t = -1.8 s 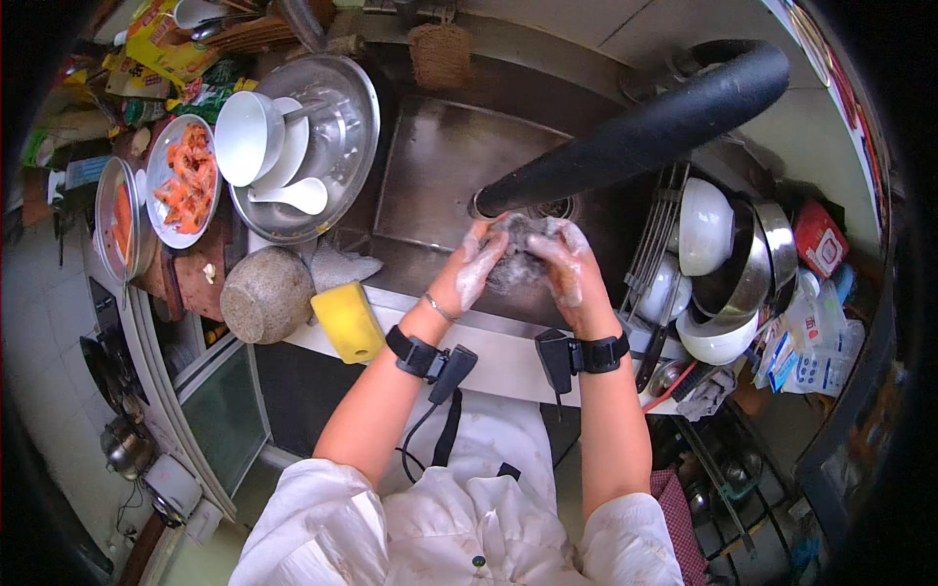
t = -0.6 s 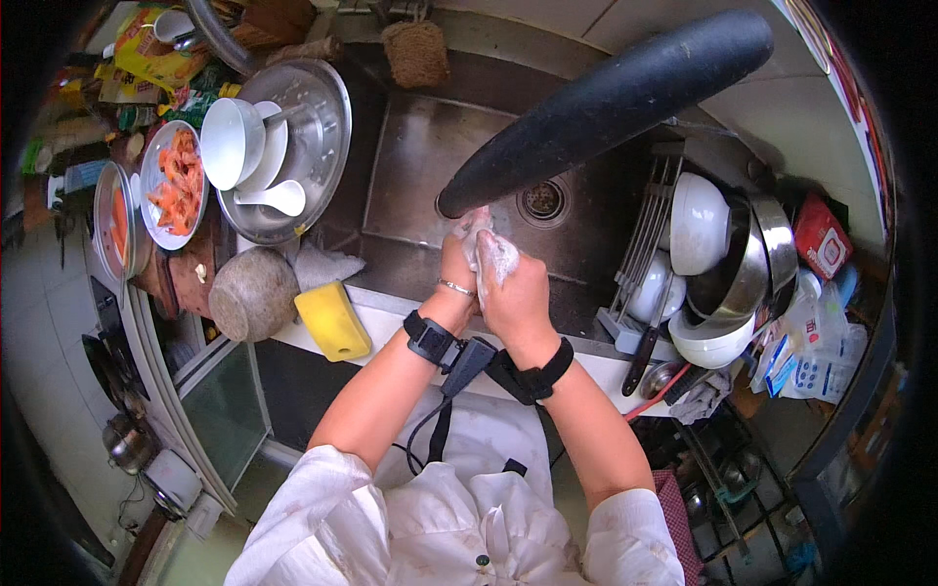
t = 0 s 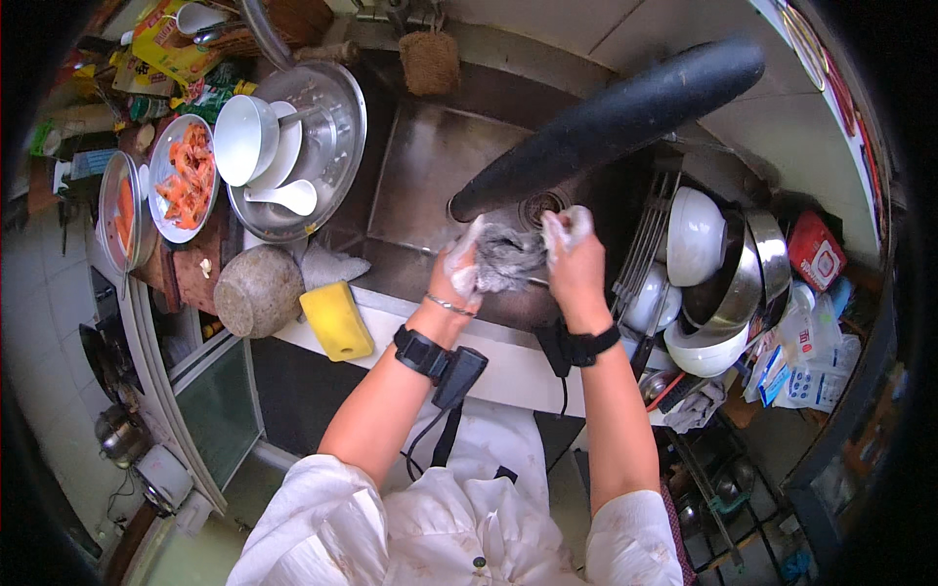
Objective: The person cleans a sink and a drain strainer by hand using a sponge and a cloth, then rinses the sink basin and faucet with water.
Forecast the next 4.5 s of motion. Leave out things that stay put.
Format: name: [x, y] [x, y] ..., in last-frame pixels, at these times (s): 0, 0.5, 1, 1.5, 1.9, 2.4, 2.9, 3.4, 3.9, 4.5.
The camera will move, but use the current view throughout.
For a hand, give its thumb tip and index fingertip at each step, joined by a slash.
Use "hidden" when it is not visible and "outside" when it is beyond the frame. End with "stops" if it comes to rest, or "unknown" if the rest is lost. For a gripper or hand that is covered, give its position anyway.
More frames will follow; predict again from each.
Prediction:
gray dishcloth: [507, 252] [473, 240] [475, 238] [474, 230] [400, 218] [402, 218] [428, 221] [475, 223] [482, 222] [458, 224]
left hand: [475, 222]/[500, 227] [460, 235]/[464, 212] [453, 197]/[462, 202] [439, 181]/[450, 191] [409, 208]/[398, 193] [407, 203]/[393, 192] [433, 206]/[421, 197] [484, 184]/[483, 195] [496, 195]/[484, 204] [434, 183]/[448, 180]
right hand: [548, 218]/[560, 226] [681, 176]/[714, 146] [681, 177]/[710, 160] [514, 231]/[513, 219] [453, 216]/[448, 213] [458, 188]/[454, 188] [461, 179]/[456, 180] [496, 209]/[479, 210] [495, 216]/[475, 215] [463, 237]/[461, 216]

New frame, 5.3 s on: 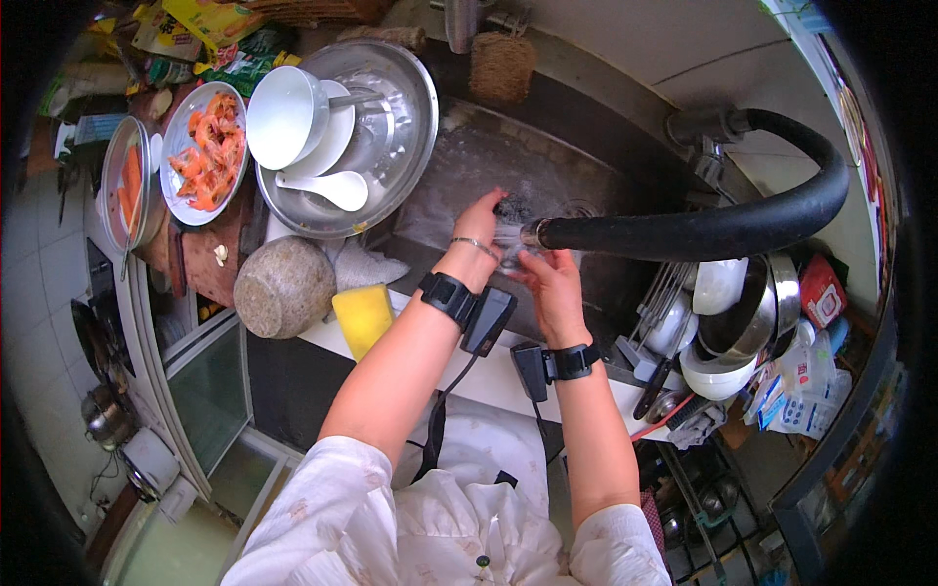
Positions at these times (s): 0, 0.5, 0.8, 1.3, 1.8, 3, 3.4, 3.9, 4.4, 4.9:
gray dishcloth: [511, 233] [499, 255] [497, 259] [499, 262] [503, 241] [513, 252] [512, 262] [504, 247] [500, 230] [499, 296]
left hand: [497, 191]/[508, 198] [478, 227]/[497, 213] [474, 227]/[478, 215] [480, 234]/[483, 221] [479, 223]/[489, 223] [509, 222]/[515, 218] [510, 212]/[512, 225] [472, 210]/[492, 206] [496, 255]/[490, 202] [473, 248]/[469, 212]
right hand: [524, 253]/[529, 231] [517, 234]/[507, 218] [509, 235]/[495, 228] [506, 228]/[497, 229] [536, 210]/[508, 217] [526, 242]/[509, 233] [526, 240]/[506, 233] [542, 224]/[512, 214] [519, 221]/[510, 200] [522, 319]/[501, 309]

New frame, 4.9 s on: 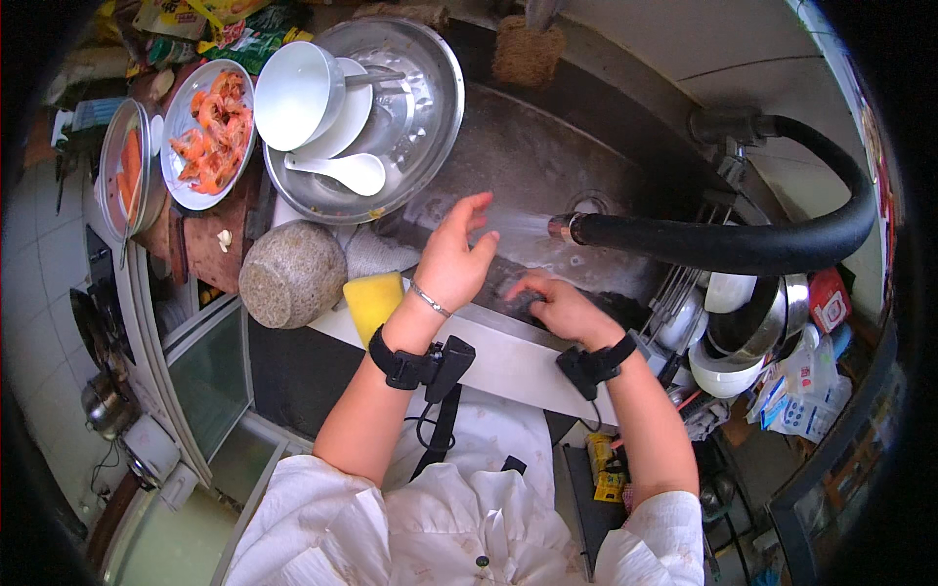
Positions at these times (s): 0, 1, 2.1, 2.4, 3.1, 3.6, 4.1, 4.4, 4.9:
gray dishcloth: [513, 286] [522, 245] [522, 232] [511, 223] [523, 250] [526, 235] [528, 224] [520, 238] [531, 247]
left hand: [491, 237]/[488, 199] [508, 211]/[502, 204] [519, 250]/[501, 216] [518, 243]/[499, 199] [525, 234]/[522, 225] [509, 203]/[523, 205] [510, 194]/[535, 194] [520, 220]/[535, 210] [524, 211]/[545, 214]
right hand: [536, 310]/[515, 299] [542, 251]/[533, 230] [523, 216]/[526, 208] [528, 221]/[532, 206] [547, 198]/[530, 212] [568, 204]/[544, 204] [534, 228]/[538, 195] [526, 218]/[530, 189] [534, 205]/[536, 181]

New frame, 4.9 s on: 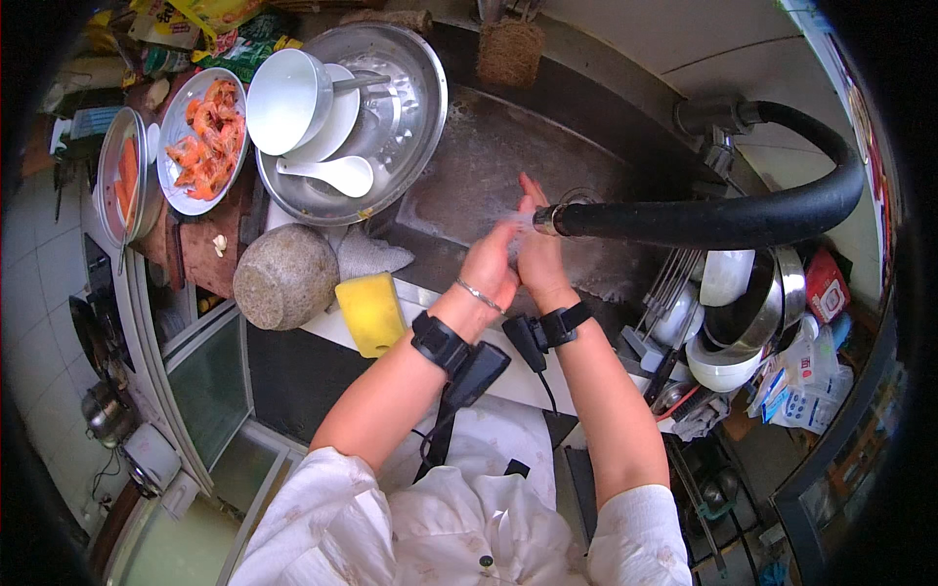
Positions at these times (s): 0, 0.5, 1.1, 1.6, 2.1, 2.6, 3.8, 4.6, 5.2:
gray dishcloth: [517, 245] [506, 237] [508, 231] [511, 234] [506, 226] [530, 249] hidden [517, 248] [522, 241]
left hand: [508, 209]/[530, 211] [510, 211]/[521, 201] [519, 204]/[510, 197] [503, 190]/[511, 210] [482, 192]/[518, 188] [520, 209]/[537, 202] [483, 192]/[508, 193] [520, 216]/[520, 202] [519, 200]/[520, 240]
right hand: [518, 203]/[520, 179] [512, 235]/[535, 190] [522, 260]/[534, 233] [507, 264]/[522, 234] [532, 238]/[531, 225] [533, 217]/[537, 203] [484, 227]/[485, 190] [530, 215]/[546, 184] [527, 231]/[508, 227]

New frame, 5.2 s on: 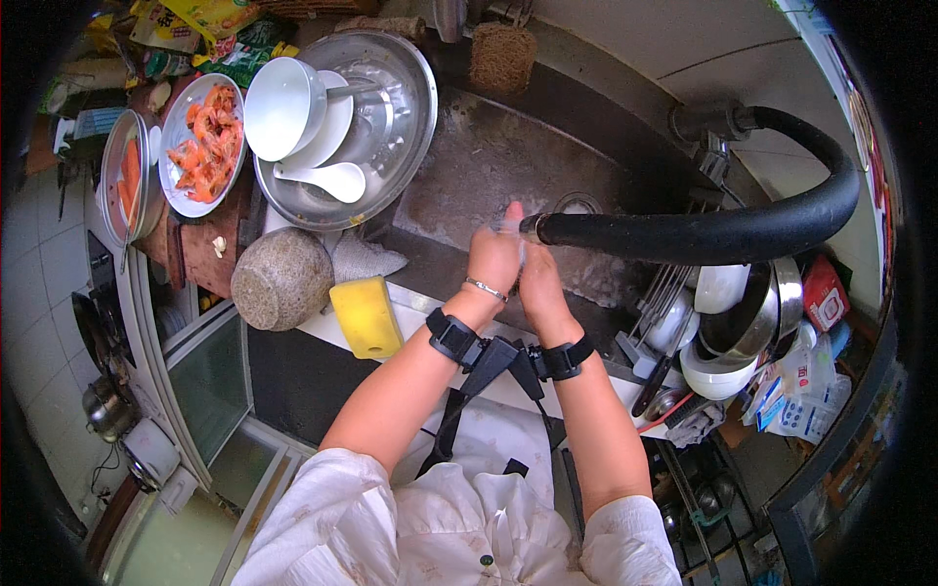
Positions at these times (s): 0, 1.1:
left hand: [516, 206]/[517, 245] [503, 235]/[510, 197]
right hand: [524, 237]/[506, 232] [530, 222]/[519, 212]

